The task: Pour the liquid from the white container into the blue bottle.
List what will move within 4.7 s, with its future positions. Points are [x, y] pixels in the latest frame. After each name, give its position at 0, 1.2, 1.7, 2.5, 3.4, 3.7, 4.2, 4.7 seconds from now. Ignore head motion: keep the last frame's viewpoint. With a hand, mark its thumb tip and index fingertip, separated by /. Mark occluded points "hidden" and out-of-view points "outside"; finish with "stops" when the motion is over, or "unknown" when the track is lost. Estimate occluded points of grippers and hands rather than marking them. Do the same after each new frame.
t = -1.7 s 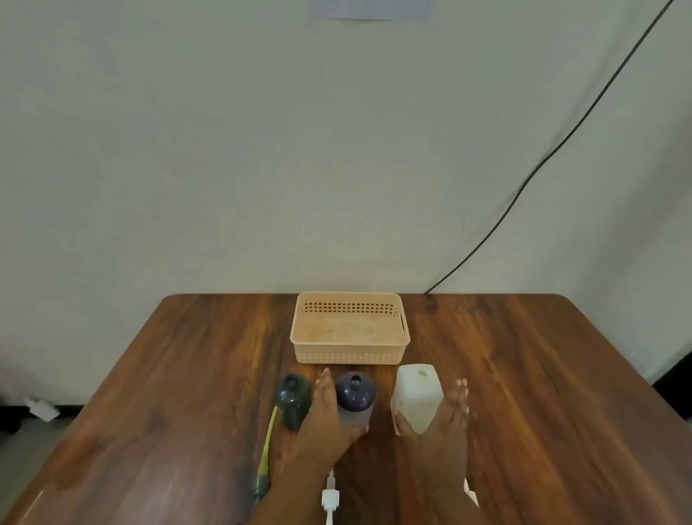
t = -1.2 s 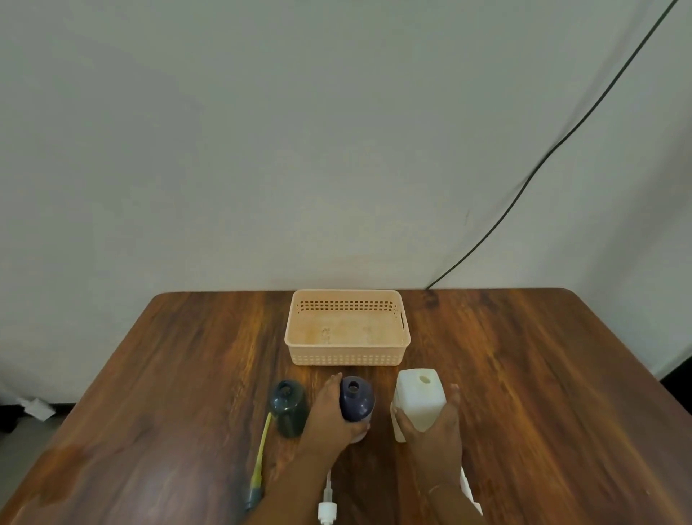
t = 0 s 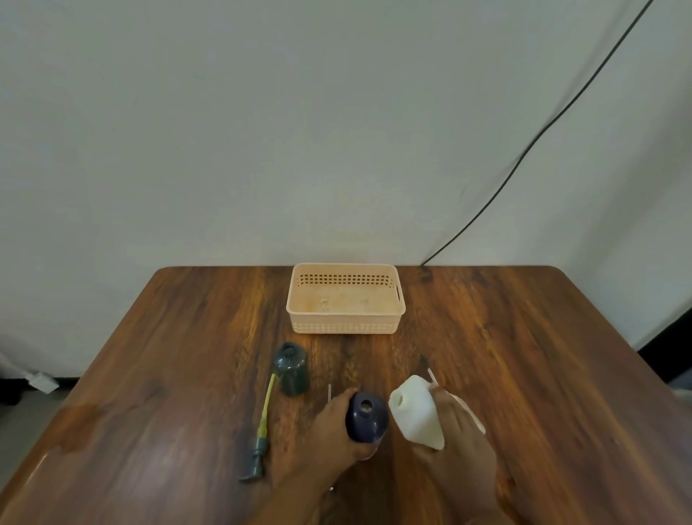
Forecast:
white rectangular container: [419, 411] [426, 397] [423, 397] [420, 396] [417, 399] [417, 401] [417, 405] [400, 421]
right hand: [405, 457]/[429, 399] [411, 435]/[401, 382] [417, 427]/[400, 379] [418, 428]/[398, 379] [418, 432]/[397, 382] [419, 433]/[397, 382] [419, 428]/[397, 380] [399, 424]/[407, 370]

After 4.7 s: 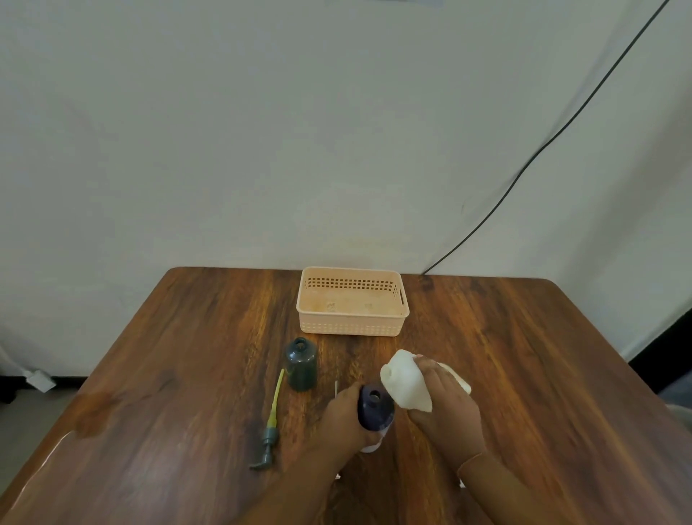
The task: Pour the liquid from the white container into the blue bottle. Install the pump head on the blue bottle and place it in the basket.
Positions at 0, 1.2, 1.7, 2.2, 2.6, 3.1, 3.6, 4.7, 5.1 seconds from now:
blue bottle: [375, 416] [375, 413] [365, 398] stops
short white pump head: [336, 389] [336, 389] [336, 389] [361, 387] [393, 385] [399, 376] [361, 372] [367, 374] [367, 375]
left hand: [385, 434]/[371, 388] [385, 437]/[369, 386] [372, 418]/[360, 372] [373, 414]/[341, 359] [315, 414]/[307, 375] [359, 403]/[342, 360] [369, 400]/[365, 379] [371, 397]/[364, 368] [368, 398]/[361, 364]
right hand: [405, 413]/[413, 363] [406, 405]/[457, 386] unknown

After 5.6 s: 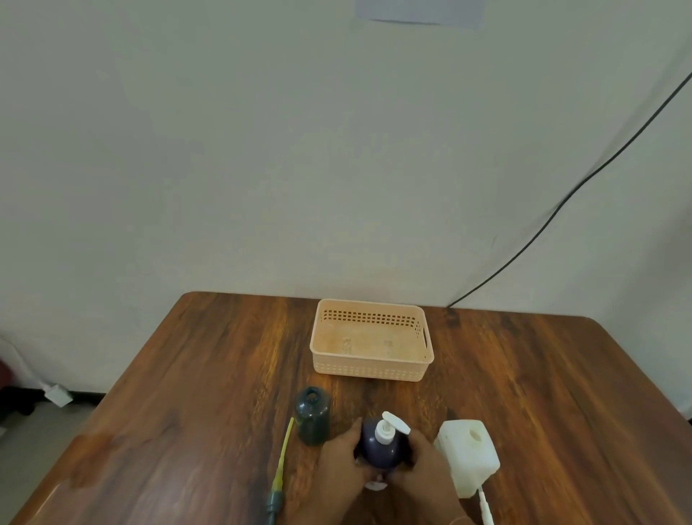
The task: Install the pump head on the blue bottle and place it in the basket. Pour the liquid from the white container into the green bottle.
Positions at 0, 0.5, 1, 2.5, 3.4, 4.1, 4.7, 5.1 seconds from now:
blue bottle: [381, 454] [375, 314] [370, 327] [367, 334] stops
white rectangular container: [467, 457] [467, 457] [467, 457] [467, 457] [467, 457] [462, 457] [424, 438] [430, 434]
dark green bottle: [313, 415] [313, 415] [313, 415] [315, 416] [361, 470] stops
short white pump head: [387, 429] [380, 296] [371, 311] stops
left hand: [379, 462]/[363, 413] [362, 324]/[369, 303] [360, 331]/[365, 318] [304, 423]/[319, 403] [347, 475]/[359, 456] [378, 481]/[350, 428] [375, 481]/[358, 439] [375, 482]/[361, 440]
right hand: [378, 476]/[387, 423] [374, 337]/[382, 306] [367, 344]/[374, 319] [317, 427]/[313, 405] [380, 474]/[391, 437] [428, 467]/[481, 462] [405, 468]/[424, 415] [410, 490]/[412, 427]

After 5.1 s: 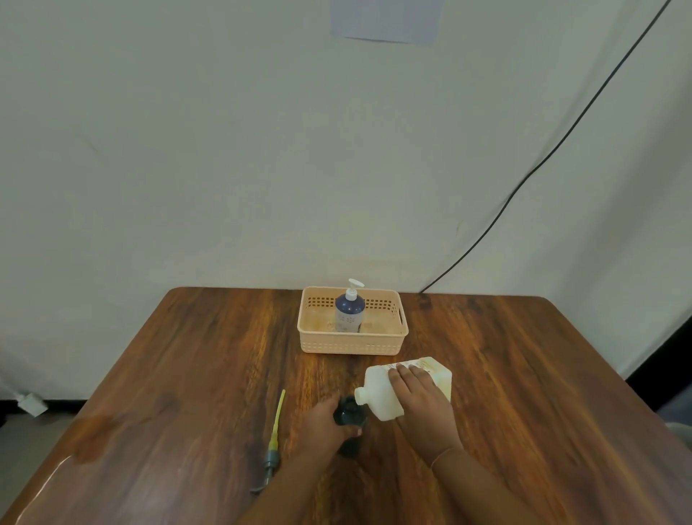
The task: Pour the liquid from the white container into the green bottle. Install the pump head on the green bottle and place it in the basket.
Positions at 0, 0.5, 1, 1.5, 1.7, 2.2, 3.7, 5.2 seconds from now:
white rectangular container: [405, 388] [405, 385] [404, 380] [405, 379] [405, 379] [406, 378] [420, 396] [427, 408]
right hand: [391, 433]/[390, 381] [396, 444]/[392, 387] [394, 451]/[387, 389] [400, 445]/[391, 386] [400, 445]/[390, 386] [402, 443]/[392, 385] [400, 411]/[437, 389] unknown

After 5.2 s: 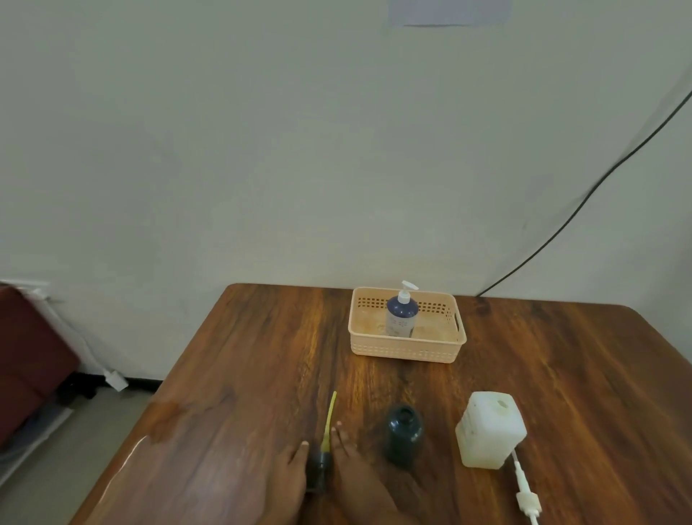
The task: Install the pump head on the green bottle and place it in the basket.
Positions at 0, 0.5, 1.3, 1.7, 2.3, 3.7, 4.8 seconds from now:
dark green bottle: [403, 436] [403, 436] [403, 436] [402, 435] [401, 437] [401, 438] [383, 357]
green pump head with yellow tube: [323, 457] [363, 435] [450, 386] [425, 391] [405, 404] [403, 408] [383, 326]

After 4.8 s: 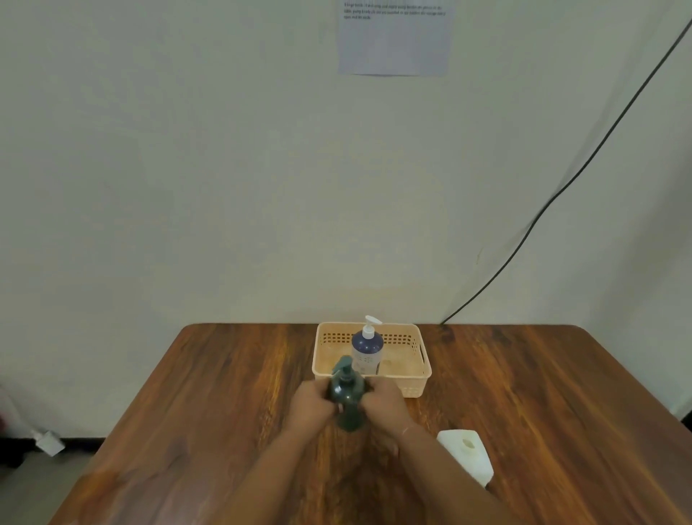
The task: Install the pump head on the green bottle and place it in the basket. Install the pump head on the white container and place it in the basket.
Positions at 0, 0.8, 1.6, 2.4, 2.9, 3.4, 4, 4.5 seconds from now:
white rectangular container: [467, 459] [467, 459] [467, 459] [467, 459] [465, 474] [463, 474] [463, 474] [464, 466]
dark green bottle: [347, 401] [333, 345] [332, 349] stops
green pump head with yellow tube: [345, 369] [334, 321] stops
long white pump head: outside outside outside outside outside [544, 481] [579, 503] [543, 453]
left hand: [338, 403]/[346, 393] [327, 348]/[330, 339] [325, 344]/[329, 340] [418, 474]/[405, 416] [469, 484]/[440, 425] [463, 472]/[436, 425] [461, 471]/[437, 425] [449, 492]/[417, 437]
right hand: [352, 397]/[346, 390] [340, 339]/[338, 336] [339, 334]/[333, 330] [484, 429]/[479, 387] outside/[494, 505] [543, 504]/[532, 474] [569, 511]/[558, 504] [542, 456]/[546, 452]

